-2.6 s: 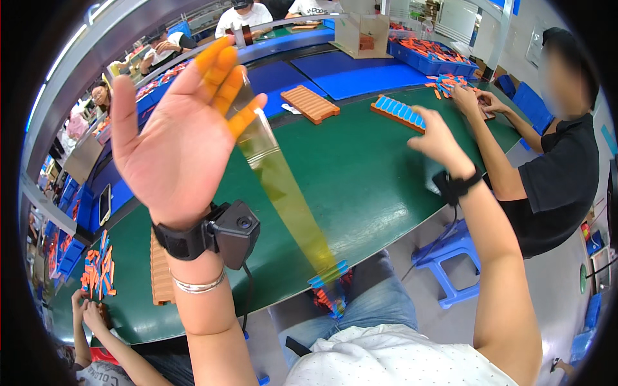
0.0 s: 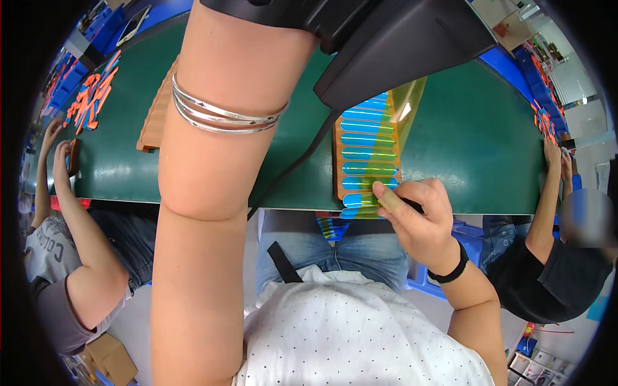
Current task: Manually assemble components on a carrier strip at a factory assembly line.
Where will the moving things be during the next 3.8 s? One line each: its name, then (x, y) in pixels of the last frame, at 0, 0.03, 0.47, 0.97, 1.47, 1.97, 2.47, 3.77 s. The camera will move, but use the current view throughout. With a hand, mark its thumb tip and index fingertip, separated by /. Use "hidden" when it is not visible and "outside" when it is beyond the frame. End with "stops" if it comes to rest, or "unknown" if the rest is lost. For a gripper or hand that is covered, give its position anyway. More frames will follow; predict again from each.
yellow carrier tape with blue components: (394, 135) (393, 133) (392, 136) (382, 127) (373, 129) (382, 102) (411, 42) (508, 92)
orange grooved tray: (367, 137) (367, 137) (367, 137) (367, 137) (367, 137) (367, 137) (450, 122) (505, 125)
right hand: (380, 209)/(375, 184) (380, 209)/(375, 183) (383, 208)/(377, 183) (396, 164)/(386, 166) (381, 99)/(370, 120) (406, 39)/(395, 45) (433, 140)/(425, 102) (413, 264)/(417, 208)

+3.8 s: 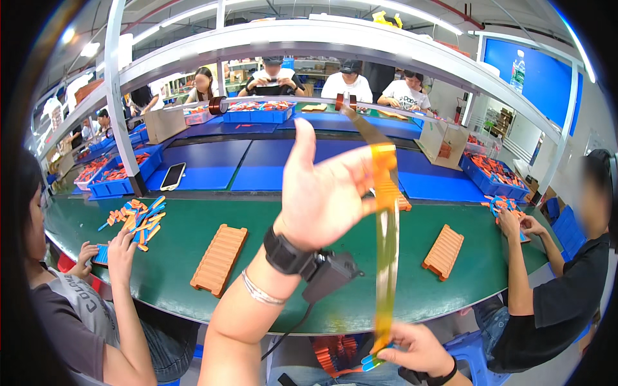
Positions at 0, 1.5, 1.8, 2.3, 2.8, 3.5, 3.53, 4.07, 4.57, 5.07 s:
yellow carrier tape with blue components: (387, 246) (365, 267) (366, 226) (360, 274) (313, 293) (330, 304) (334, 304) (335, 286) (328, 283) (340, 282)
orange grooved tray: (102, 255) (102, 255) (102, 255) (102, 255) (102, 255) (266, 233) (269, 232) (327, 283) stops
left hand: (300, 128)/(392, 153) (333, 123)/(361, 148) (338, 131)/(361, 146) (334, 130)/(349, 150) (308, 123)/(331, 128) (301, 117)/(350, 138) (300, 116)/(351, 138) (310, 134)/(349, 155) (302, 139)/(330, 158) unknown
right hand: (380, 358)/(377, 324) (365, 296)/(363, 288) (367, 299)/(368, 290) (371, 294)/(368, 289) (342, 270)/(324, 254) (305, 252)/(279, 246) (317, 252)/(291, 246) (364, 274)/(335, 264) (344, 332)/(338, 317) (341, 332)/(333, 313)

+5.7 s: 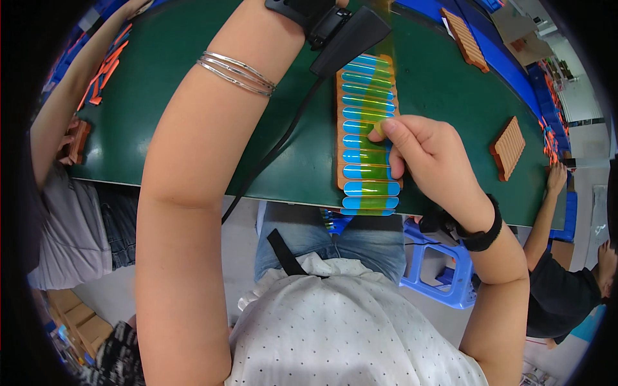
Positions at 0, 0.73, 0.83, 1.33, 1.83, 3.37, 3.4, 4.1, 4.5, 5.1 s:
yellow carrier tape with blue components: (373, 121) (404, 89) (411, 88) (393, 104) (428, 116) (426, 40) stops
orange grooved tray: (367, 124) (367, 124) (347, 93) (223, 73) (224, 62) stops
right hand: (389, 121)/(377, 138) (429, 86)/(415, 84) (430, 120)/(414, 113) (372, 67)/(327, 75) (423, 186)/(419, 153) (549, 243)/(545, 210) (574, 220)/(568, 186) unknown

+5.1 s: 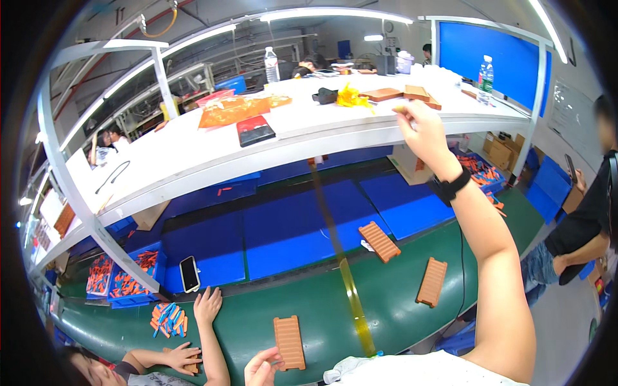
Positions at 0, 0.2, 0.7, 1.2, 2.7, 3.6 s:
small black camera cap: (325, 96) (325, 96) (315, 94) (356, 245) (337, 332) (333, 336)
small black camera cap: (325, 96) (325, 96) (315, 94) (356, 245) (378, 288) (378, 288)
black plastic camera cover: (325, 96) (325, 96) (315, 94) (354, 246) (369, 300) (369, 300)
left hand: (267, 362)/(275, 349) (268, 361)/(273, 344) (248, 367)/(251, 354) (280, 348)/(287, 338) (287, 290)/(294, 284) (284, 300)/(290, 294)
right hand: (402, 114)/(396, 109) (321, 69)/(311, 61) (332, 99)/(316, 97) (371, 253)/(349, 256) (339, 344)/(322, 319) (334, 342)/(317, 334)

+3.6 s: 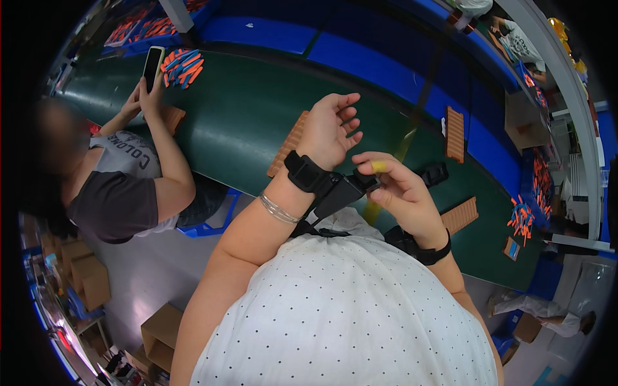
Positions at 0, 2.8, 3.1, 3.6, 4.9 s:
small black camera cap: (365, 180) (372, 175) (357, 190) (353, 187) hidden
left hand: (345, 97)/(355, 97) (335, 101)/(345, 100) (351, 111)/(361, 110) (336, 98)/(344, 96) (294, 118)/(300, 116)
right hand: (373, 190)/(362, 163) (383, 193)/(376, 170) (366, 206)/(363, 192) (336, 213)/(338, 172) (421, 180)/(426, 179)

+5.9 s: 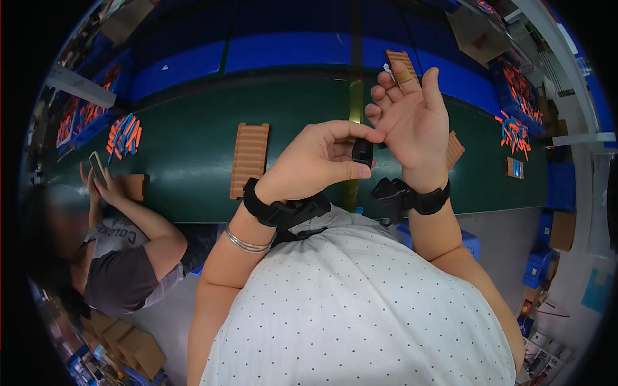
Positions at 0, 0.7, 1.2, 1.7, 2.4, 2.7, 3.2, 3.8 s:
small black camera cap: (362, 152) (365, 177) (370, 183) (374, 178) (359, 216) (358, 232) (372, 217) hidden
left hand: (369, 167)/(379, 130) (379, 154)/(364, 172) (379, 201)/(379, 175) (372, 184)/(373, 164) (366, 220)/(383, 188) (363, 225)/(390, 200) (380, 221)/(391, 174) (321, 154)/(326, 141)
right hand: (435, 69)/(395, 68) (386, 78)/(365, 80) (381, 84)/(364, 86) (377, 80)/(362, 85) (406, 61)/(380, 68) (396, 52)/(361, 56) (423, 49)/(394, 59) (400, 137)/(394, 116)

